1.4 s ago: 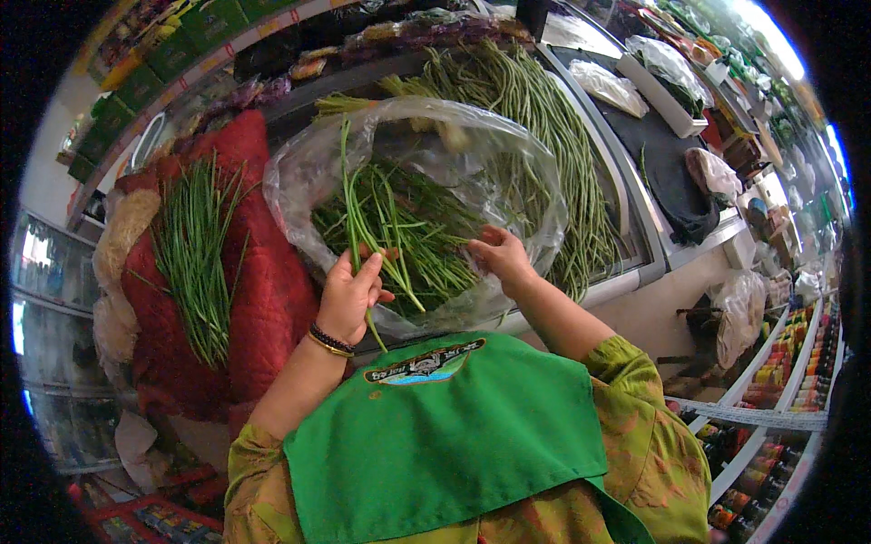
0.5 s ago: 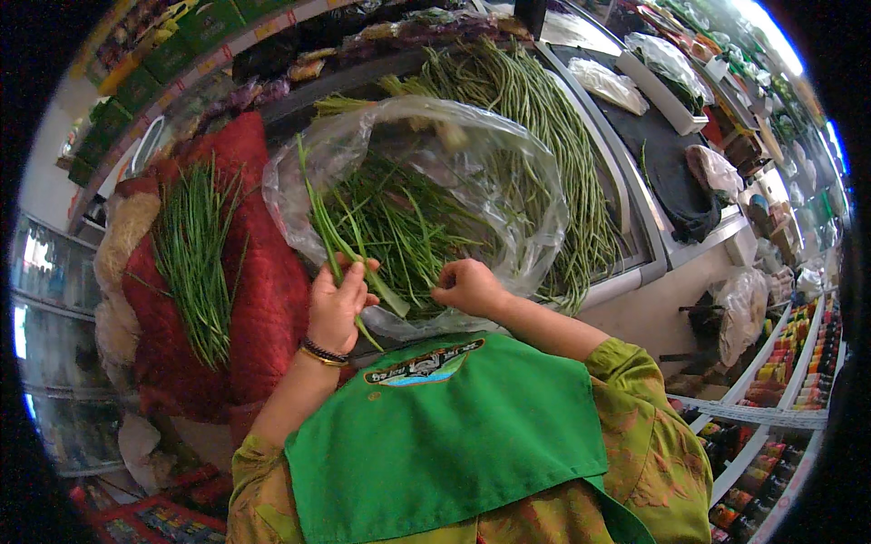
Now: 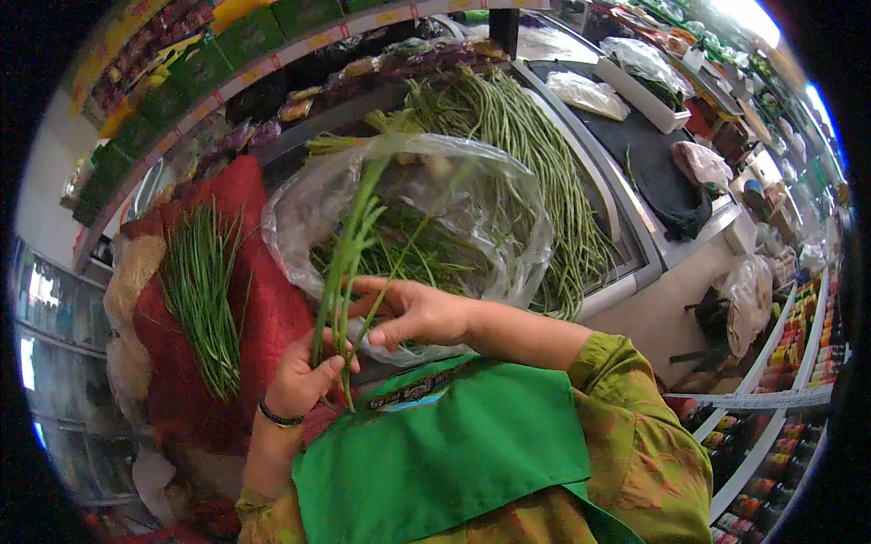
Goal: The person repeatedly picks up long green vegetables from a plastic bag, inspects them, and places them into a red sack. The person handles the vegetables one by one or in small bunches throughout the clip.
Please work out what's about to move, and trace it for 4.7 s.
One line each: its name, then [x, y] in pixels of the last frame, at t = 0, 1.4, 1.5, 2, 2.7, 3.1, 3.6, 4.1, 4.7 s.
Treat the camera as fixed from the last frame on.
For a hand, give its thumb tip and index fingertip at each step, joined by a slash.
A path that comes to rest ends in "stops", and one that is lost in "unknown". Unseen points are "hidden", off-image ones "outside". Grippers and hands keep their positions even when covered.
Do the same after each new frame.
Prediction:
small bunch of garlic chives: [346, 265] [412, 257] [406, 260] [266, 281] hidden hidden hidden hidden hidden
small bunch of garlic chives: hidden hidden hidden hidden hidden hidden [415, 275] [408, 227] [372, 214]
left hand: [339, 354]/[345, 344] [349, 363]/[356, 352] [346, 365]/[354, 357] [238, 347]/[245, 331] [202, 345]/[175, 343] [200, 336]/[182, 331] [392, 298]/[397, 286] [415, 280]/[416, 268] [394, 277]/[399, 266]
right hand: [375, 343]/[340, 291] [486, 177]/[468, 162] [491, 173]/[470, 159] [498, 203]/[495, 198] [491, 268]/[494, 255] [475, 282]/[488, 275] [450, 315]/[459, 310] [438, 298]/[429, 300] [426, 313]/[413, 298]

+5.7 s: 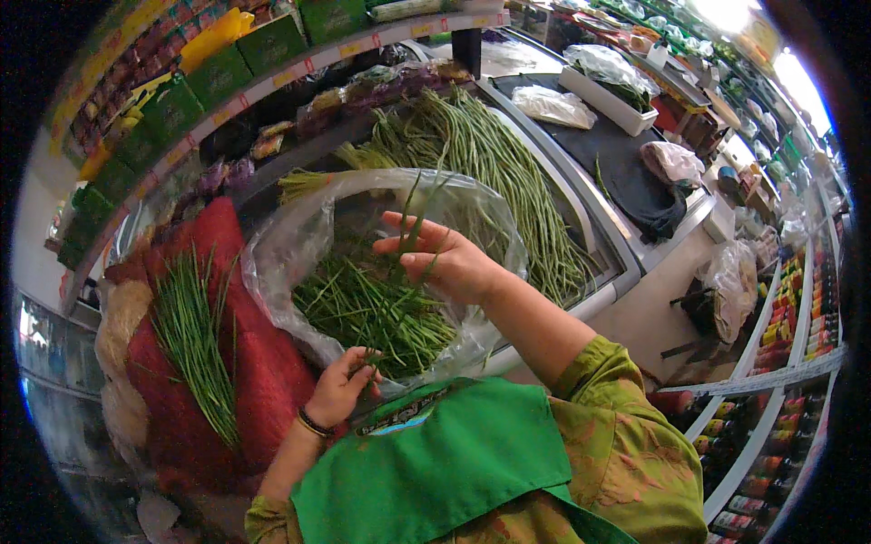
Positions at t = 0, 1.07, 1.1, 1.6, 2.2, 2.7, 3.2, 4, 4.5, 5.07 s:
small bunch of garlic chives: [391, 283] [392, 299] [391, 299] [387, 297] [393, 315] [159, 352] hidden hidden hidden hidden
small bunch of garlic chives: hidden hidden hidden hidden hidden hidden hidden [353, 233] [327, 247] [320, 247]
left hand: [371, 368]/[377, 356] [361, 366]/[358, 352] [360, 366]/[357, 352] [365, 371]/[363, 354] [362, 380]/[364, 368] [183, 391]/[177, 380] [244, 373]/[230, 353] [407, 304]/[411, 281] [377, 303]/[380, 286] [365, 316]/[370, 302]
right hand: [406, 263]/[388, 219] [398, 248]/[385, 239] [397, 254]/[383, 243] [396, 252]/[391, 239] [438, 204]/[442, 205] [442, 308]/[440, 296] [453, 272]/[460, 271] [431, 337]/[433, 322] [430, 330]/[429, 322] [394, 279]/[391, 272]

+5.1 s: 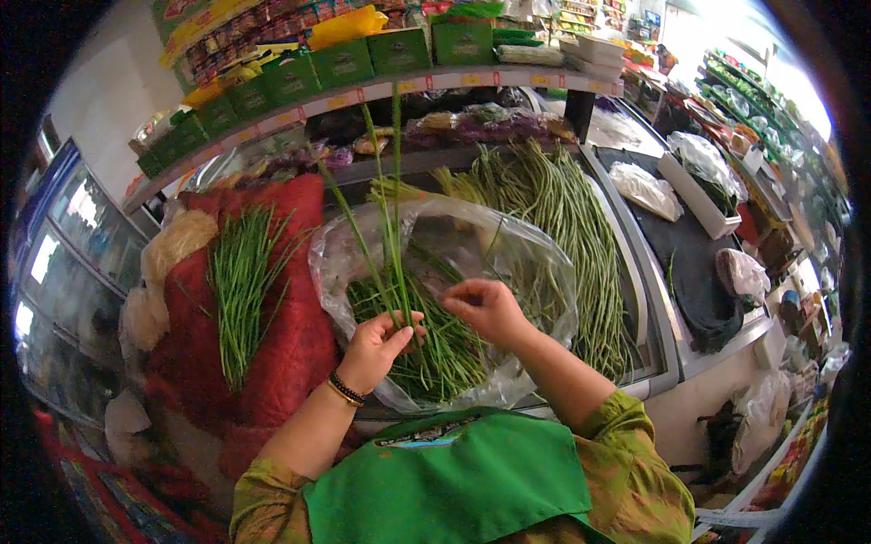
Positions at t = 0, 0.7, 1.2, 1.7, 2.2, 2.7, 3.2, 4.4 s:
small bunch of garlic chives: [391, 252] [423, 263] [413, 268] [423, 272] [453, 277] [225, 275] hidden hidden
left hand: [409, 329]/[418, 318] [417, 345]/[425, 334] [409, 350]/[418, 341] [404, 361]/[415, 350] [403, 367]/[412, 359] [238, 317]/[242, 305] [240, 324]/[227, 303] [436, 357]/[436, 333]
right hand: [448, 305]/[448, 298] [434, 259]/[433, 269] [483, 248]/[480, 253] [454, 229]/[448, 220] [485, 191]/[473, 194] [481, 330]/[486, 329] [485, 348]/[495, 344] [491, 300]/[488, 309]

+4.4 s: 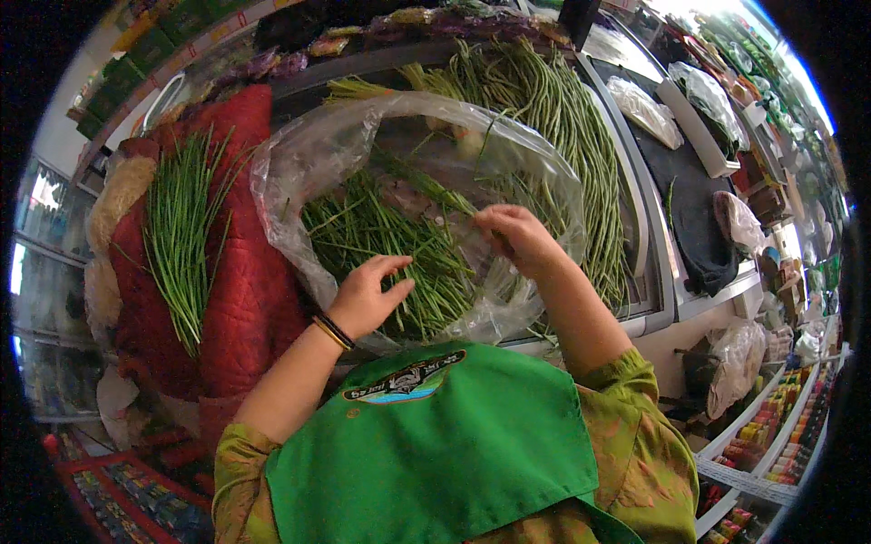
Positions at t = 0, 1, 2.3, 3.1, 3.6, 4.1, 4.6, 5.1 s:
small bunch of garlic chives: [442, 194] [369, 201] [346, 247] [396, 247] [346, 280] [182, 282] hidden hidden
left hand: [412, 290]/[410, 260] [380, 237]/[377, 218] [380, 298]/[359, 242] [320, 368]/[329, 333] [283, 352]/[300, 343] [172, 306]/[169, 301] [228, 282]/[193, 272] [202, 283]/[200, 258]
right hand: [478, 219]/[474, 229] [438, 277]/[441, 260] [468, 260]/[472, 258] [417, 232]/[397, 203] [423, 230]/[410, 199] [392, 256]/[393, 245] [218, 271]/[227, 270] [170, 261]/[182, 246]

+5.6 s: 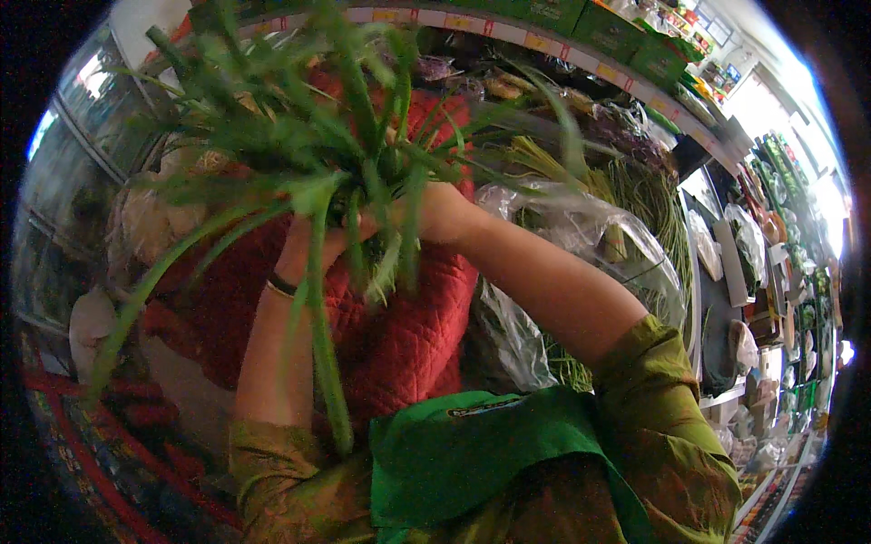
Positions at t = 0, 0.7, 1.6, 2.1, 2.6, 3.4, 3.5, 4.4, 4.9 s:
large bundle of aligned garlic chives: [340, 170] [393, 193] stops
small bunch of garlic chives: hidden hidden hidden [610, 290] [618, 337] [594, 313] [610, 315] [635, 327] [632, 333]
left hand: [371, 213]/[359, 174] [343, 214]/[312, 195] [540, 384]/[537, 369] [552, 370]/[553, 351] [613, 369]/[611, 360] [575, 386]/[575, 377] [567, 395]/[564, 384] [548, 392]/[544, 382] [543, 397]/[543, 384]
right hand: [353, 223]/[347, 161] [539, 229]/[520, 235] [587, 343]/[599, 328] [642, 310]/[633, 303] [606, 388]/[603, 387] [608, 370]/[594, 330] [628, 355]/[609, 319] [688, 299]/[675, 282] [696, 286]/[685, 280]

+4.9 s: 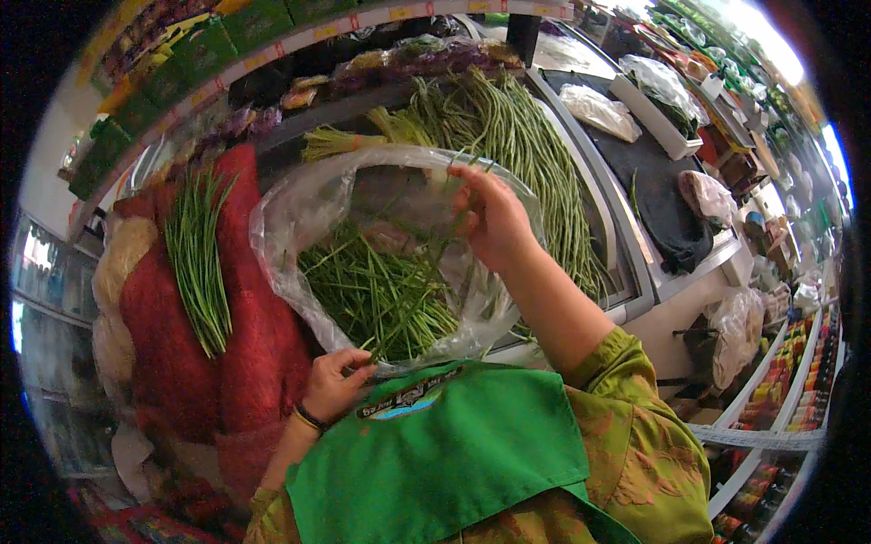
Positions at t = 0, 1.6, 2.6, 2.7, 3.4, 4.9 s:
small bunch of garlic chives: [419, 269] [361, 259] hidden hidden hidden hidden
loose heap of garlic chives: [377, 288] [377, 288] [368, 272] [368, 272] [370, 298] [373, 279]
left hand: [371, 372]/[368, 358] [324, 357]/[326, 352] [338, 326]/[333, 307] [353, 327]/[348, 308] [369, 337]/[364, 324] [394, 317]/[389, 300]
right hand: [469, 168]/[453, 170] [483, 166]/[463, 160] [429, 273]/[420, 234] [429, 276]/[421, 239] [412, 286]/[408, 263] [468, 292]/[476, 295]

